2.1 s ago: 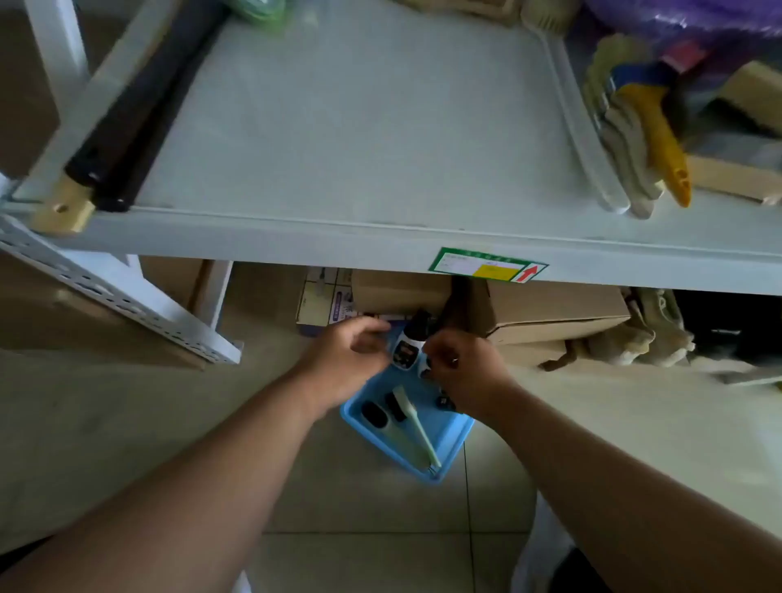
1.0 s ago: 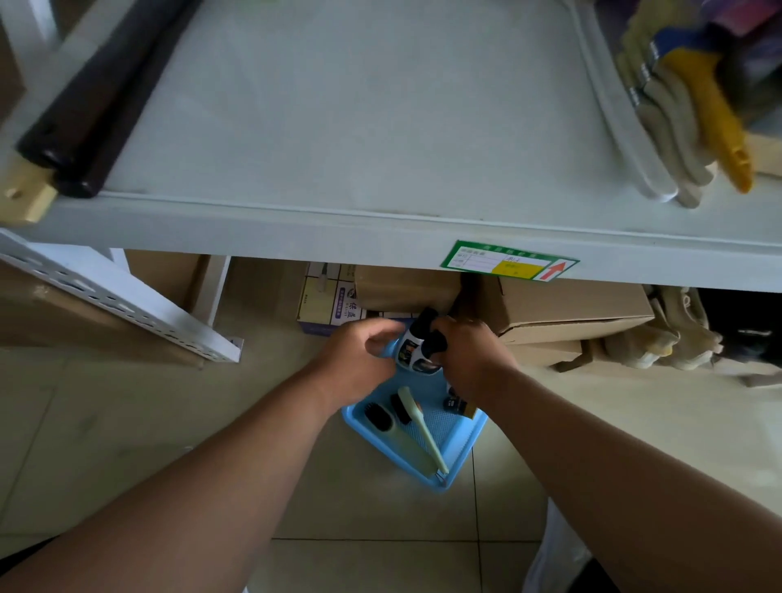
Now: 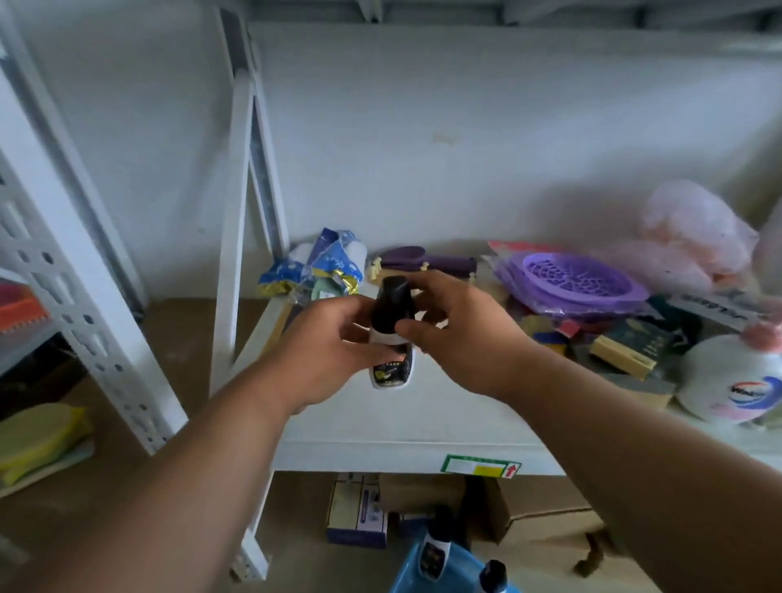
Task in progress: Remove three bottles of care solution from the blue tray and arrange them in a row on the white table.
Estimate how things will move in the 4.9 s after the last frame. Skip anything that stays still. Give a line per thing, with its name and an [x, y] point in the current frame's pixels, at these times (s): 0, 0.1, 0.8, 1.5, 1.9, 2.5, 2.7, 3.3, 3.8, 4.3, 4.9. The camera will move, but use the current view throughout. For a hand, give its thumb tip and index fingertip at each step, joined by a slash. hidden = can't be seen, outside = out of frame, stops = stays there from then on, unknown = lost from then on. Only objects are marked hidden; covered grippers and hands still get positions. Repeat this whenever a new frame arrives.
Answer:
white care solution bottle with black cap: [391, 335] [384, 315] [368, 292] stops
white care solution bottle with black cap: [492, 578] [492, 578] [492, 578] [492, 578] [483, 578] [475, 578] [460, 557] [441, 531] [432, 302] [425, 298] [405, 290]
left hand: [396, 354]/[397, 321] [403, 327]/[395, 298] [364, 317]/[362, 277] [402, 445]/[397, 422] [427, 563]/[441, 532] [445, 586]/[446, 541] outside/[442, 546] [424, 572]/[439, 547] [414, 336]/[424, 321] [385, 330]/[390, 329] [367, 322]/[363, 302]
right hand: [401, 324]/[394, 286] [394, 324]/[387, 295] [383, 316]/[374, 299] [415, 444]/[400, 455] [462, 570]/[438, 559] [490, 578]/[483, 575] [474, 564]/[468, 561] [454, 531]/[442, 448] [440, 331]/[436, 311] [431, 321]/[428, 306] [417, 317]/[410, 298]

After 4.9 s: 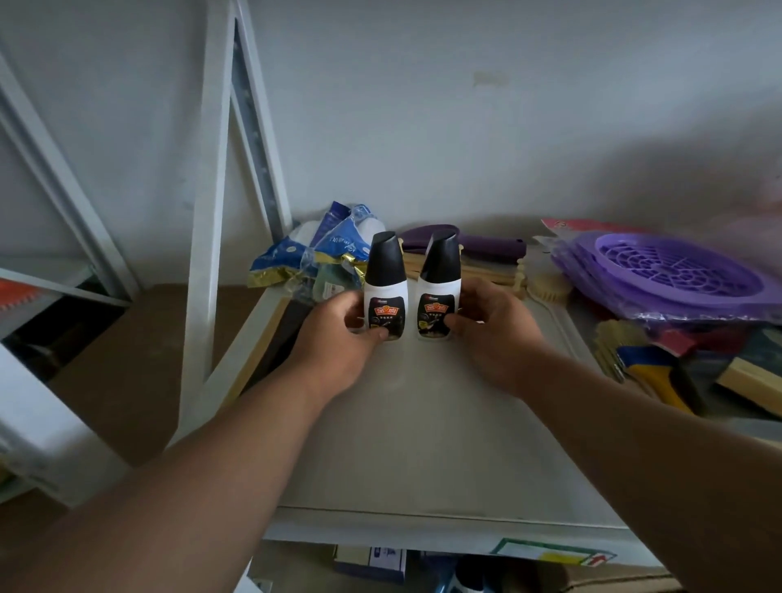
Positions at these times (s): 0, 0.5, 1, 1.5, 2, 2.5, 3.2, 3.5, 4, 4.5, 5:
white care solution bottle with black cap: [467, 578] [467, 578] [467, 578] [467, 578] [466, 588] [453, 592] [460, 536] [481, 395] [496, 307] [480, 287] [484, 287]
left hand: [385, 330]/[380, 302] [372, 346]/[354, 313] outside outside/[410, 581] outside/[397, 573] outside/[414, 570] outside [459, 469]/[470, 448] [442, 342]/[445, 342] [424, 343]/[432, 343] [411, 470]/[413, 461]
right hand: [452, 323]/[444, 298] [468, 366]/[483, 308] outside outside/[486, 583] [462, 576]/[489, 557] outside/[463, 581] outside/[516, 556] [522, 466]/[522, 409] [515, 324]/[519, 301] [502, 318]/[502, 285] [500, 475]/[478, 464]

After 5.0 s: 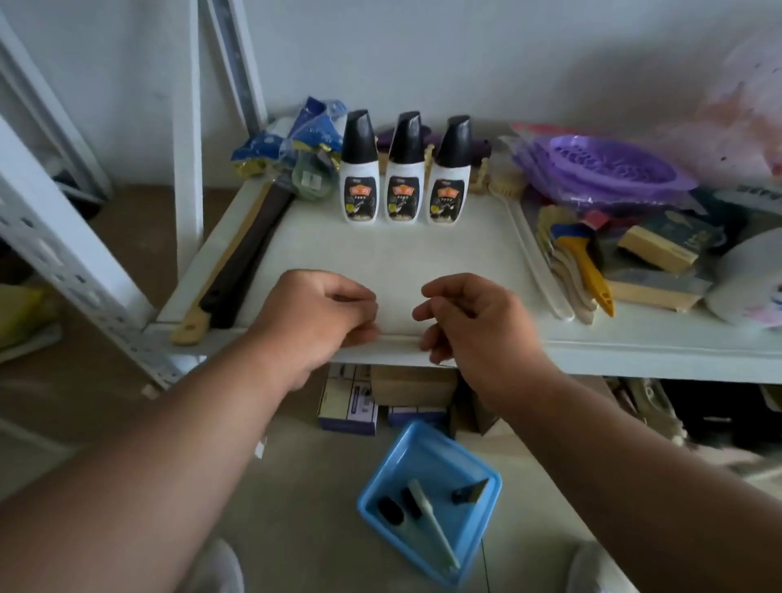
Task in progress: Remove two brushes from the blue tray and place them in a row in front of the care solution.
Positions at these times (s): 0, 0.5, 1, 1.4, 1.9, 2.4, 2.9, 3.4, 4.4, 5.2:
pale green brush with black bristles: [433, 521] [433, 521] [419, 514] [423, 512] [415, 525] [400, 488] [390, 447] [353, 302] [371, 269] [371, 269]
left hand: [375, 309]/[376, 301] [380, 469]/[376, 454] [371, 501]/[360, 483] [374, 509]/[365, 491] [378, 513]/[370, 494] [381, 474]/[369, 432] [351, 408]/[349, 370] [340, 252]/[339, 231] [345, 426]/[343, 392] [375, 493]/[370, 473]
right hand: [441, 305]/[424, 296] [436, 476]/[428, 471] [436, 527]/[434, 537] [431, 545]/[435, 534] [410, 554]/[423, 547] [403, 500]/[404, 518] [392, 487]/[393, 507] [349, 303]/[355, 279] [426, 429]/[412, 415] [410, 554]/[416, 533]

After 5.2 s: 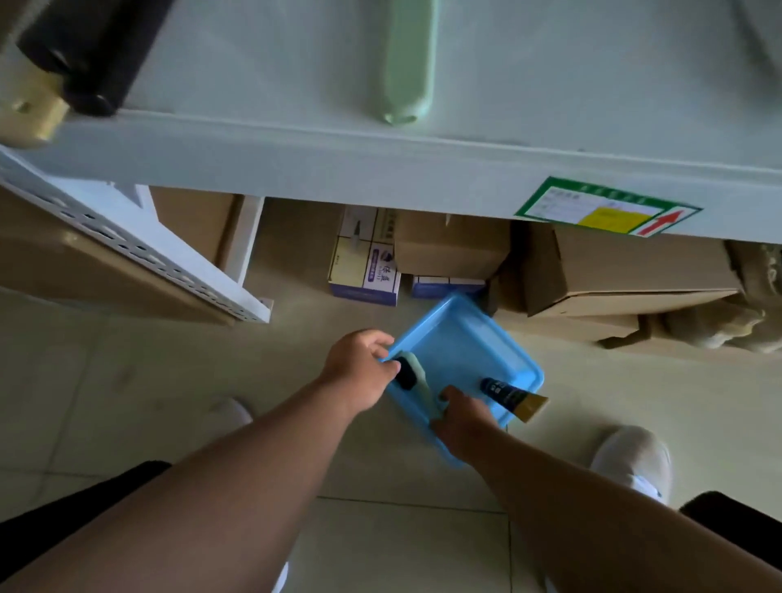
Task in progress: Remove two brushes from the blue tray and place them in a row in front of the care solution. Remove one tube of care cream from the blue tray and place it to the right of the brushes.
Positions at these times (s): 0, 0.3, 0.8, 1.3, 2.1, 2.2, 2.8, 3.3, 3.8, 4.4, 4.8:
pale green brush with orange loop: [424, 391] [425, 387] [430, 385] [530, 248] outside outside stops
black and gold cream tube: [513, 399] [513, 399] [513, 399] [513, 399] [513, 399] [513, 399] [513, 399] [508, 396] [484, 384] [448, 326] outside
left hand: [397, 365]/[392, 343] [391, 367]/[387, 343] [415, 332]/[416, 300] [505, 42]/[539, 5] outside outside [512, 343]/[534, 339] [453, 355]/[452, 320] [444, 387]/[452, 344] [418, 416]/[421, 333] [433, 49]/outside
right hand: [432, 422]/[440, 401] [440, 418]/[437, 407] [429, 433]/[426, 413] [561, 356]/[520, 351] [532, 8]/outside [536, 17]/outside [563, 352]/[555, 352] [527, 400]/[533, 385] [514, 387]/[510, 376] [550, 360]/[540, 291] unknown

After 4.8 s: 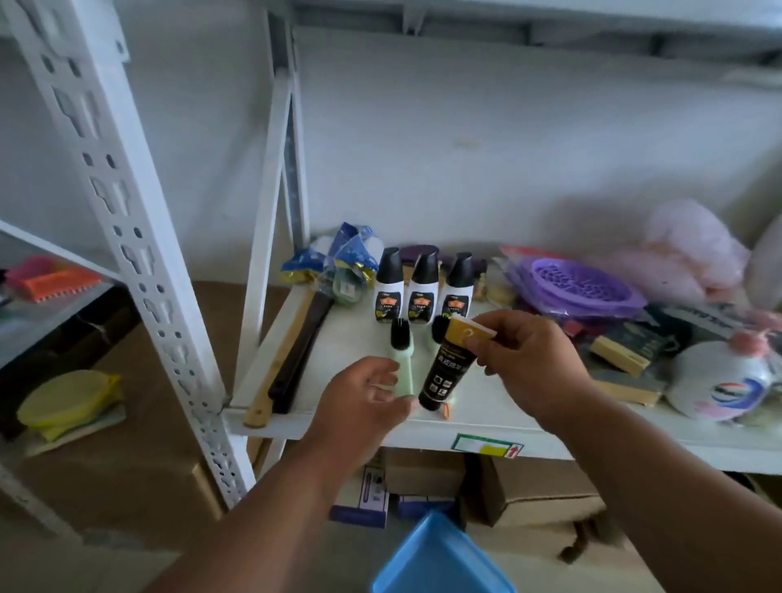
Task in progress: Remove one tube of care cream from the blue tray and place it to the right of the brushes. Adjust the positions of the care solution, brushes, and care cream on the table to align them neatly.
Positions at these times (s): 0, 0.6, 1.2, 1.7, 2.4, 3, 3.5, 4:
pale green brush with orange loop: [440, 333] [440, 333] [440, 333] [440, 333] [440, 333] [440, 333] [446, 357] [433, 353]
black and gold cream tube: [452, 362] [507, 321] [514, 326] [509, 325] [509, 328] [518, 328] [517, 317] [517, 317]
left hand: [413, 398]/[403, 367] [411, 380]/[413, 348] [406, 398]/[409, 381] [425, 380]/[414, 371] [435, 379]/[435, 358] [440, 388]/[433, 374] [430, 374]/[408, 319] [421, 389]/[412, 317]
right hand: [470, 339]/[468, 333] [519, 298]/[512, 293] [523, 317]/[515, 306] [512, 324]/[510, 308] [502, 338]/[508, 324] [511, 340]/[518, 321] [462, 338]/[452, 322] [440, 366]/[423, 353]

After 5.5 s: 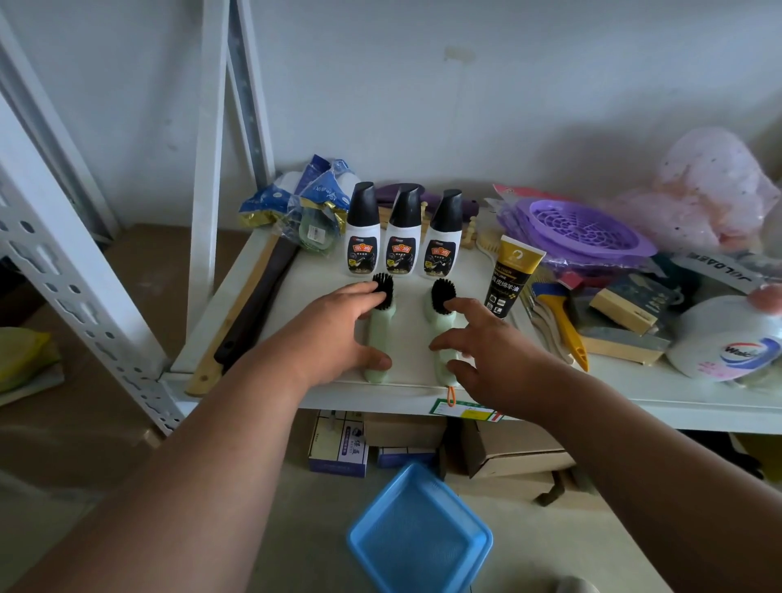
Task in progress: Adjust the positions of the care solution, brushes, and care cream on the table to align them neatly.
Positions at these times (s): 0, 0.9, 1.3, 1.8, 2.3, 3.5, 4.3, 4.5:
white care solution bottle with black cap: [442, 236] [442, 236] [442, 236] [444, 231] [463, 235] [472, 243] stops
left hand: [395, 369]/[384, 285] [395, 329]/[383, 265] [372, 232]/[357, 189] [364, 235]/[385, 191] [358, 239]/[381, 195] [363, 237]/[358, 172] [356, 229]/[367, 179] [355, 229]/[368, 177]
right hand: [451, 361]/[428, 346] [454, 325]/[434, 304] [475, 193]/[469, 162] [446, 233]/[435, 203] [465, 233]/[456, 210] [419, 208]/[407, 179] [417, 221]/[408, 196] [419, 218]/[409, 195]

